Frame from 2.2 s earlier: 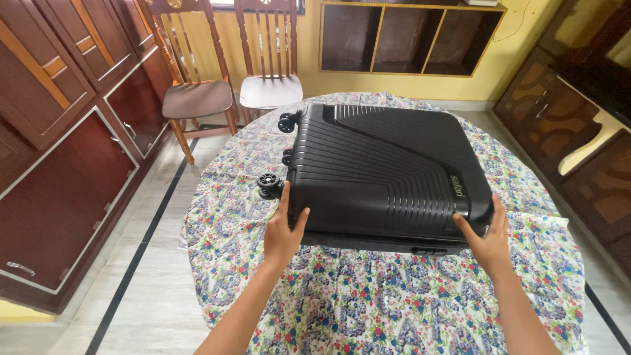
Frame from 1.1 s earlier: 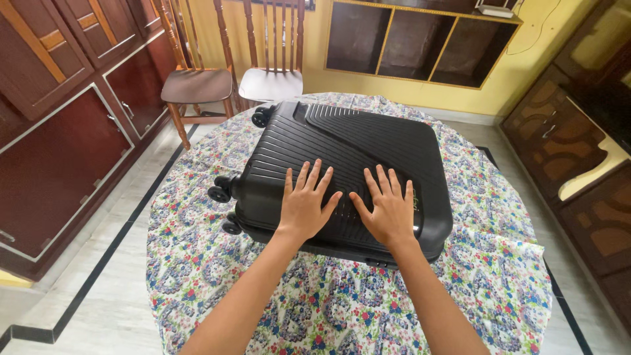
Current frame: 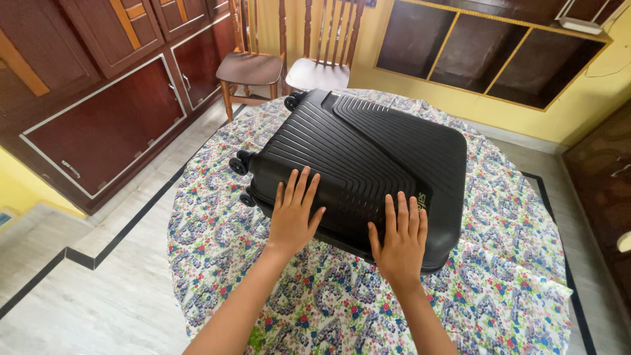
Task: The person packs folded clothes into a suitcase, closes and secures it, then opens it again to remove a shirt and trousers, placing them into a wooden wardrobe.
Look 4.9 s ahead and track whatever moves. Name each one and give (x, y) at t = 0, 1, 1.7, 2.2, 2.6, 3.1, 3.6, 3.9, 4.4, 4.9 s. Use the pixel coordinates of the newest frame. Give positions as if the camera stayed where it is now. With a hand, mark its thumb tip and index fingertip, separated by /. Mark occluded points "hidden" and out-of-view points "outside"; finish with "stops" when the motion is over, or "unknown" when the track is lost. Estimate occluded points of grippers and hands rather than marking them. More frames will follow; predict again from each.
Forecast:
left hand: (323, 207)/(316, 174) (278, 188)/(255, 157) (277, 185)/(257, 152) (216, 144)/(186, 102) (91, 120)/(33, 67) outside outside outside outside outside
right hand: (373, 221)/(390, 196) (414, 235)/(452, 222) (423, 223)/(458, 208) (313, 162)/(331, 132) (192, 138)/(206, 104) (60, 111)/(59, 72) (16, 28)/outside outside outside outside

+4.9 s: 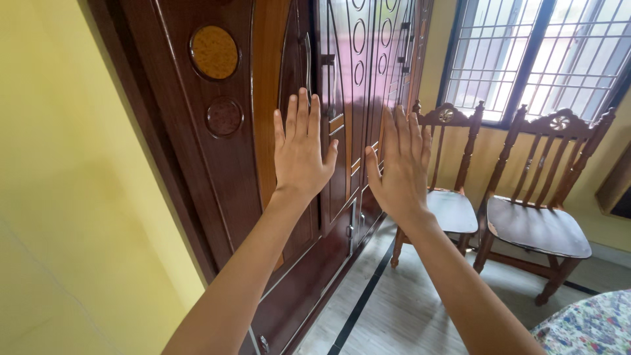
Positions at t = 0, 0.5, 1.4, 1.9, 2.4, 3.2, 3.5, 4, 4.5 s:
brown wardrobe door with orange circle and curved handle: (251, 128) (251, 128) (222, 112) (254, 108) (256, 103) (258, 101) (258, 113) (267, 121) (272, 137)
brown wardrobe door with straight handle: (343, 108) (343, 108) (339, 87) (396, 81) (413, 81) (421, 83) stops
left hand: (334, 140)/(312, 94) (314, 97)/(288, 74) (296, 87)/(296, 85) (313, 93)/(310, 85) (315, 93)/(311, 85) (332, 93)/(317, 89) (335, 94)/(321, 87) (350, 103)/(336, 93) (360, 129)/(335, 109)
right hand: (369, 148)/(390, 110) (351, 109)/(362, 86) (324, 104)/(344, 90) (408, 95)/(419, 81) (440, 90)/(449, 82) (391, 82)/(419, 76) (335, 86)/(327, 84) (358, 87)/(350, 86) (376, 115)/(369, 118)

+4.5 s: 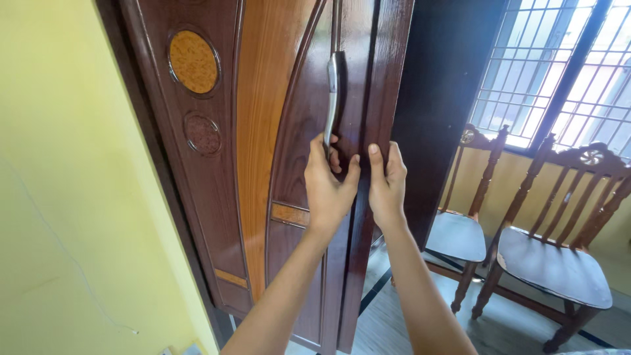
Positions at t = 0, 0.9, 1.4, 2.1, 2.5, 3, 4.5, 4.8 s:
brown wardrobe door with orange circle and curved handle: (271, 158) (276, 198) (256, 212) (256, 212) (256, 212) (256, 212) hidden hidden
left hand: (356, 158)/(334, 137) (344, 207)/(297, 164) (348, 213)/(374, 170) (486, 324)/(478, 252) outside unknown
right hand: (374, 146)/(368, 147) (384, 253)/(379, 224) (467, 255)/(498, 209) outside outside unknown

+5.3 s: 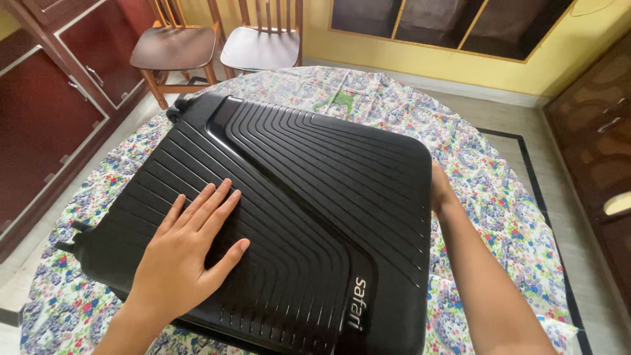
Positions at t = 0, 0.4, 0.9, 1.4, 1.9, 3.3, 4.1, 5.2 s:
left hand: (244, 242)/(236, 191) (245, 242)/(236, 191) (248, 232)/(236, 188) (243, 233)/(229, 191) (264, 226)/(249, 188) (258, 296)/(250, 244) (214, 322)/(218, 290) (158, 287)/(168, 282)
right hand: (417, 155)/(402, 157) (416, 171)/(409, 167) (428, 186)/(427, 182) (437, 230)/(435, 221) (438, 303)/(442, 290) outside (268, 338)/(278, 331) (195, 298)/(185, 261)

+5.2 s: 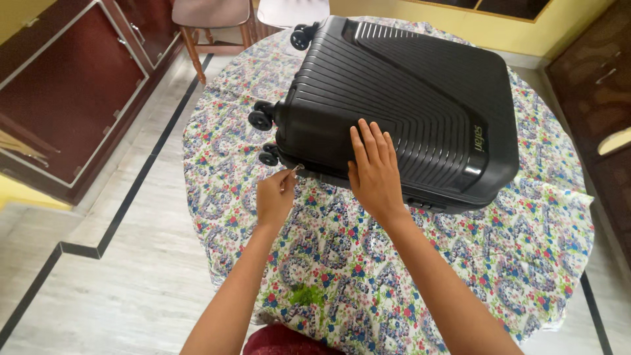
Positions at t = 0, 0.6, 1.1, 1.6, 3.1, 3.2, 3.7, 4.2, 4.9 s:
left hand: (293, 174)/(295, 174) (273, 160)/(275, 159) (268, 153)/(270, 150) (278, 118)/(281, 114) (324, 73)/(329, 65) (328, 69)/(337, 64) (345, 68)/(354, 69) (307, 65)/(315, 66) (282, 132)/(284, 116)
right hand: (351, 160)/(353, 127) (326, 139)/(331, 113) (280, 127)/(281, 114) (284, 128)/(281, 112) (304, 82)/(315, 46) (303, 83)/(315, 47) (301, 89)/(313, 51) (301, 63)/(315, 37) (344, 107)/(358, 83)

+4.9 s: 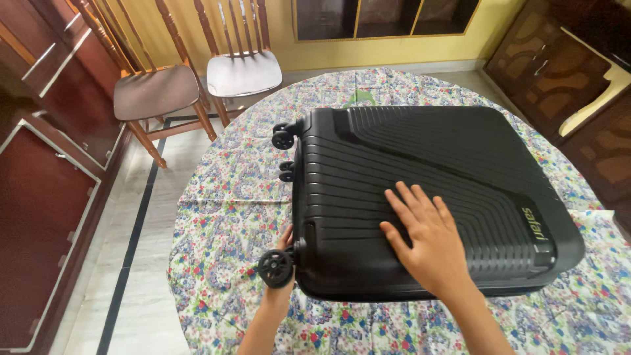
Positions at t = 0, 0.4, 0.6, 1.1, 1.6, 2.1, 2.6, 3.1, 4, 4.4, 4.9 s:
black hard-shell suitcase: (429, 202) (410, 207) (409, 210) (412, 218) (417, 236) (420, 233) (433, 220) (446, 226) (434, 245) (426, 208) (412, 179)
left hand: (297, 248)/(292, 223) (276, 257)/(276, 251) (273, 254)/(274, 248) (281, 277)/(281, 268) (278, 292)/(282, 282) (286, 303)/(289, 291) (305, 323)/(300, 299) (319, 323)/(316, 300) (313, 240)/(294, 217) (317, 142)/(301, 123) (317, 149)/(303, 132)
right hand: (385, 229)/(391, 193) (546, 253)/(568, 222) (590, 249)/(585, 231) (591, 243)/(546, 235) (598, 265)/(560, 257) (607, 283)/(569, 272) (626, 290)/(581, 273) outside/(590, 270) outside outside (530, 140)/(544, 123)

